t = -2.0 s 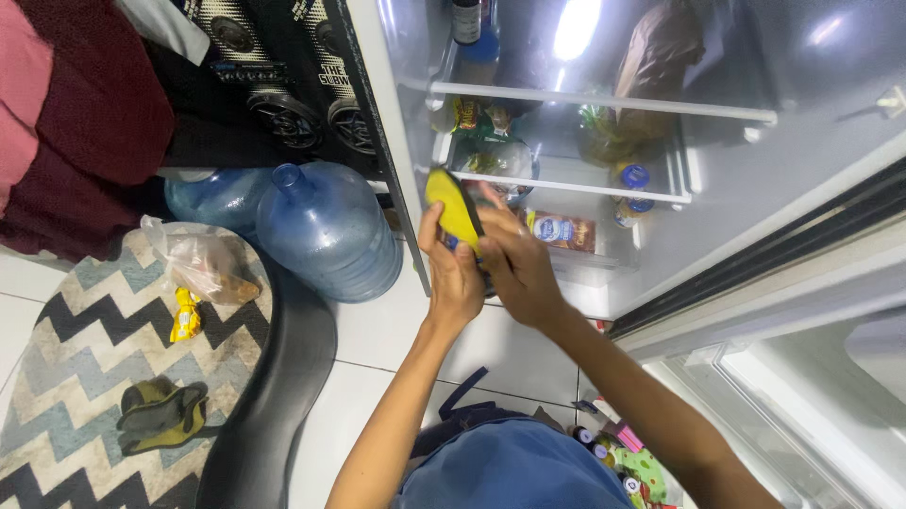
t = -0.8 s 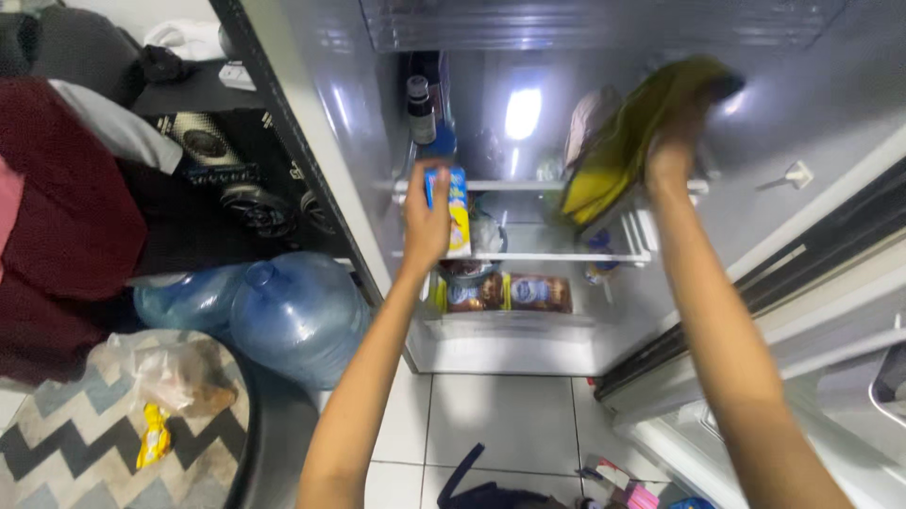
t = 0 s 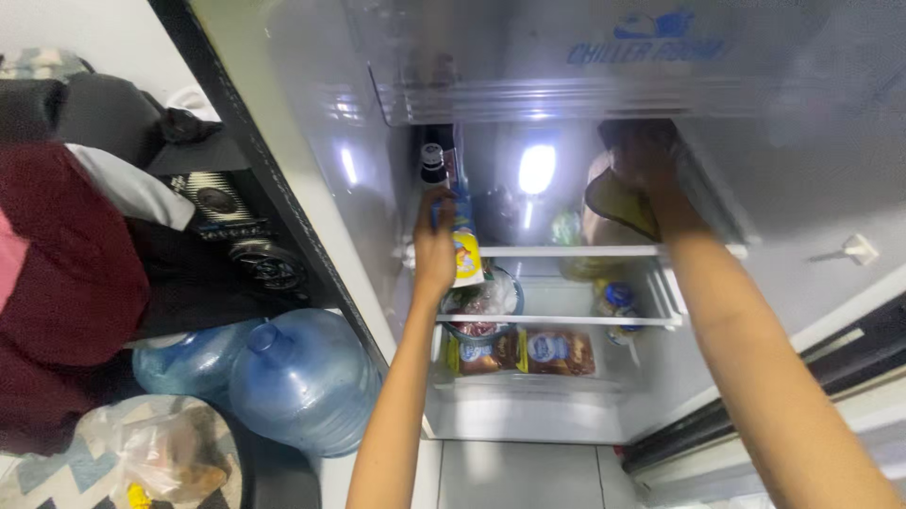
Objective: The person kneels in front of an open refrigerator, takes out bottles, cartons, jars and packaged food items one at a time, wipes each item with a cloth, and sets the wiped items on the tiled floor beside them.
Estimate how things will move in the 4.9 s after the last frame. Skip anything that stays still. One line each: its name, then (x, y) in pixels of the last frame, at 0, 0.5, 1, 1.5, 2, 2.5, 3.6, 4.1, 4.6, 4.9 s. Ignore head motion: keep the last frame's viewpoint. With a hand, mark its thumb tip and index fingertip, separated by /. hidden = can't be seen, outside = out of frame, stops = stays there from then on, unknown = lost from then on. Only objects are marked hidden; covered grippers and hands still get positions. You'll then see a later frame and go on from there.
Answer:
yellow and gray cleaning cloth: (627, 184) (575, 271) (505, 300) (560, 279) (556, 353) (541, 283) hidden (573, 259) (709, 243) (641, 200)
blue and yellow drink carton: (462, 243) (453, 243) (460, 342) (471, 369) (501, 387) (504, 406) (497, 277) (497, 276) stops
left hand: (447, 204)/(451, 196) (426, 206)/(427, 194) (449, 320)/(451, 306) (463, 350)/(465, 337) (491, 362)/(494, 348) (490, 384)/(499, 375) (496, 240)/(491, 234) (493, 240)/(487, 230) (491, 236)/(488, 232) (485, 237)/(483, 230)
right hand: (609, 140)/(610, 117) (607, 269)/(596, 252) (502, 311)/(504, 291) (533, 235)/(535, 209) (602, 331)/(587, 323) (573, 243)/(564, 228) (496, 160)/(498, 142) (618, 239)/(616, 220) (668, 215)/(698, 180) (578, 169)/(592, 149)

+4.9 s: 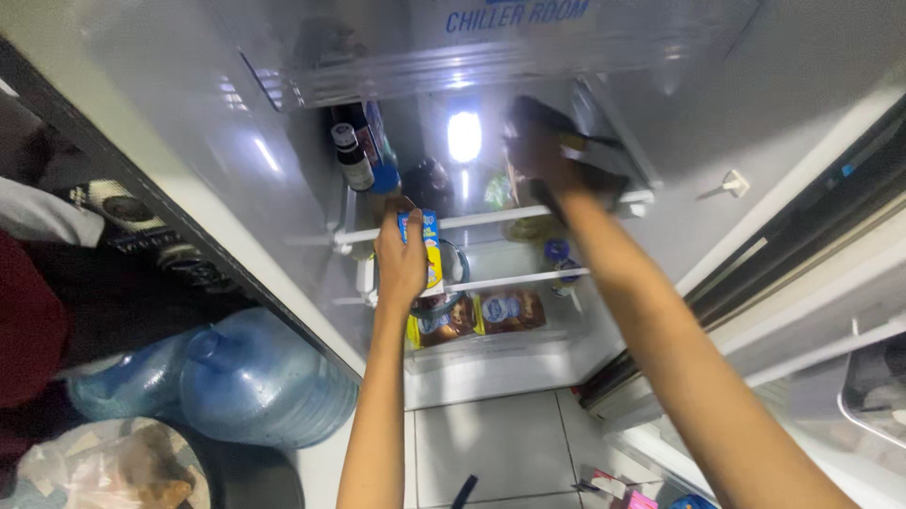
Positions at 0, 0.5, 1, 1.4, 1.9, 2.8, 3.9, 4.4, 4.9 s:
yellow and gray cleaning cloth: (563, 156) (587, 190) (369, 254) (397, 324) (434, 340) (445, 410) (446, 362) (459, 367) (505, 385)
blue and yellow drink carton: (425, 252) (418, 253) (376, 360) (427, 376) (401, 336) (359, 397) (392, 380) (398, 365) (447, 362)
left hand: (413, 212)/(412, 205) (390, 215)/(393, 210) (336, 335)/(346, 316) (389, 315)/(402, 300) (366, 317)/(390, 305) (347, 372)/(341, 348) (364, 348)/(364, 322) (353, 346)/(389, 327) (412, 322)/(434, 314)
right hand: (501, 132)/(512, 110) (578, 188)/(576, 173) (396, 233)/(375, 228) (393, 327)/(385, 305) (439, 368)/(435, 324) (441, 362)/(456, 370) (464, 344)/(446, 329) (450, 393)/(450, 341) (532, 265)/(522, 263)

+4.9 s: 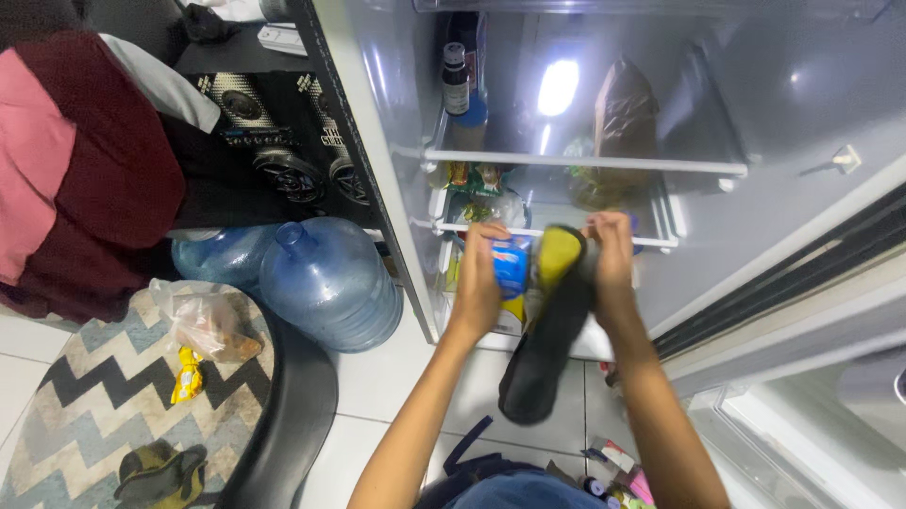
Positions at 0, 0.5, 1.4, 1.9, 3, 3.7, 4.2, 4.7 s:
yellow and gray cleaning cloth: (549, 322) (546, 265) (473, 221) (279, 380) (420, 364) (517, 321) (491, 301) (447, 294)
blue and yellow drink carton: (508, 276) (509, 179) (483, 87) stops
small yellow snack packet: (187, 375) (187, 375) (187, 375) (187, 375) (385, 321) (452, 304) (445, 303) (476, 296)
left hand: (481, 238)/(500, 238) (471, 130)/(483, 128) (430, 216)/(441, 213) (222, 374)/(217, 368) (392, 337)/(374, 303) (456, 300)/(467, 313) (426, 297)/(461, 307) (472, 312)/(475, 305)
right hand: (603, 215)/(592, 214) (519, 196)/(508, 172) (485, 159)/(484, 163) (288, 352)/(284, 351) (429, 287)/(430, 289) (546, 285)/(515, 273) (507, 264)/(483, 268) (498, 245)/(466, 241)

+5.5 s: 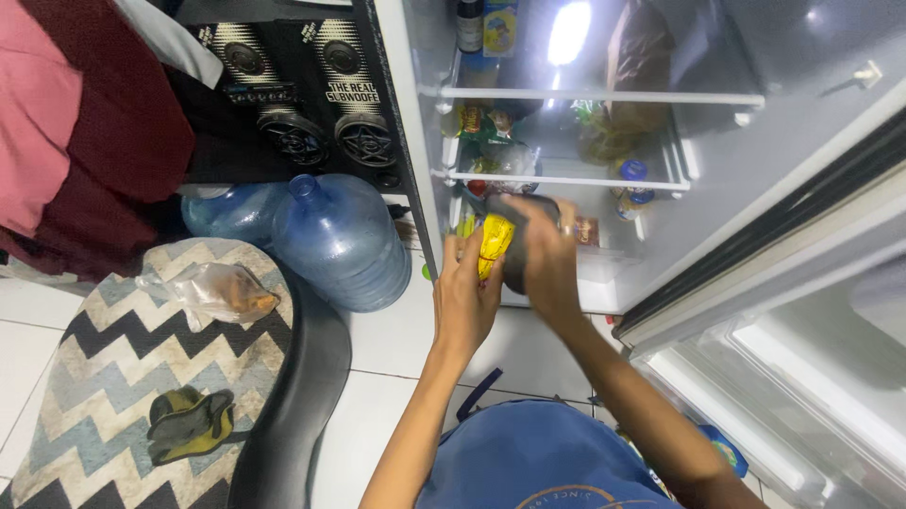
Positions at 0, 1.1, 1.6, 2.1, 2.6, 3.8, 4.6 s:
yellow and gray cleaning cloth: (521, 238) (454, 242) (471, 242) (478, 276) (486, 205) (486, 235) (470, 316)
small yellow snack packet: (494, 245) (415, 203) (441, 212) (453, 213) (475, 251) (462, 236) (468, 239)
left hand: (497, 261)/(483, 227) (423, 224)/(440, 207) (434, 231)/(448, 212) (451, 224)/(449, 200) (461, 230)/(489, 242) (439, 224)/(470, 231) (476, 239)/(480, 230)
right hand: (533, 220)/(517, 201) (455, 283)/(452, 237) (456, 243)/(465, 246) (470, 283)/(473, 268) (470, 203)/(477, 206) (477, 180)/(468, 207) (464, 287)/(461, 291)

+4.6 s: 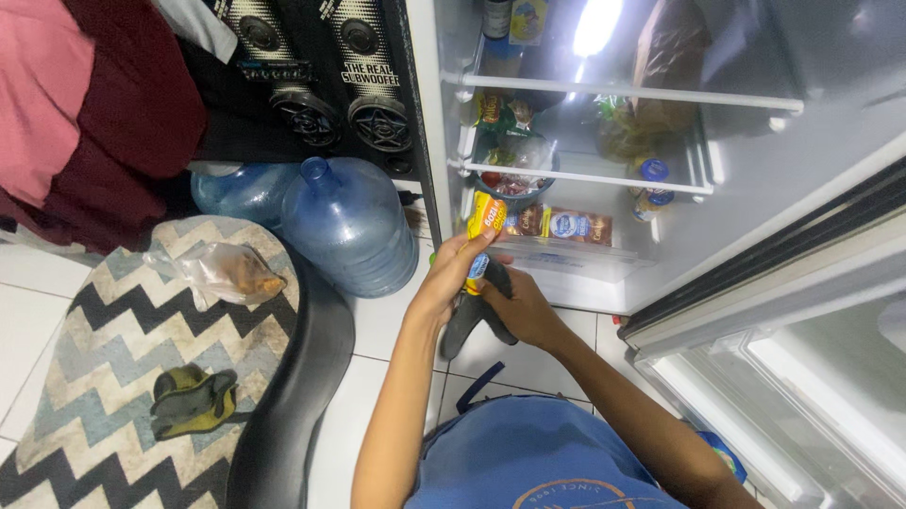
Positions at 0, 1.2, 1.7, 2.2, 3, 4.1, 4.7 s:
yellow and gray cleaning cloth: (478, 311) (487, 247) (492, 272) (592, 219) (490, 184) (536, 256) (593, 231)
small yellow snack packet: (483, 233) (467, 192) (416, 180) hidden hidden (531, 204) (555, 135)
left hand: (490, 233)/(494, 224) (463, 199)/(472, 187) (408, 188)/(418, 178) (473, 222)/(504, 215) (485, 211)/(487, 190) (503, 224)/(518, 231) (534, 142)/(539, 144)
right hand: (475, 281)/(471, 286) (479, 275)/(475, 223) (559, 290)/(556, 270) (502, 230)/(506, 217) (506, 208)/(515, 177) (540, 227)/(539, 219) (592, 187)/(598, 149)

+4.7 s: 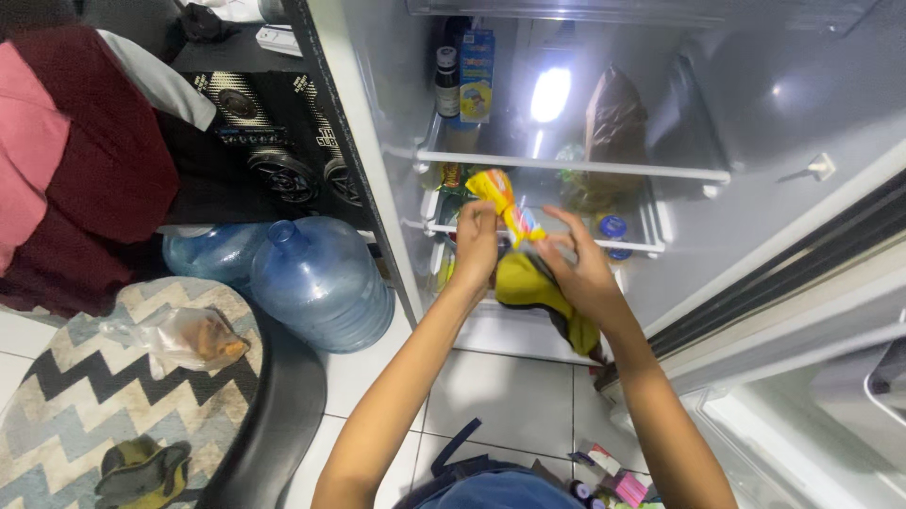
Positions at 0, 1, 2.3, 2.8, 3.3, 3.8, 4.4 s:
yellow and gray cleaning cloth: (545, 294) (529, 195) (277, 375) (359, 346) (497, 260) (528, 347) (640, 191)
small yellow snack packet: (504, 205) (460, 122) stops
clear plastic bag of food: (193, 338) (193, 338) (179, 344) (283, 356) (392, 304) (516, 227) (630, 91)
left hand: (491, 206)/(497, 207) (475, 184)/(467, 167) (208, 373)/(205, 381) (315, 356)/(274, 335) (384, 322)/(377, 286) (500, 238)/(486, 212) (627, 124)/(603, 142)
right hand: (541, 253)/(547, 216) (502, 130)/(517, 133) (227, 341)/(239, 341) (353, 328)/(356, 292) (533, 216)/(522, 206) (578, 283)/(556, 266) (664, 43)/(726, 37)

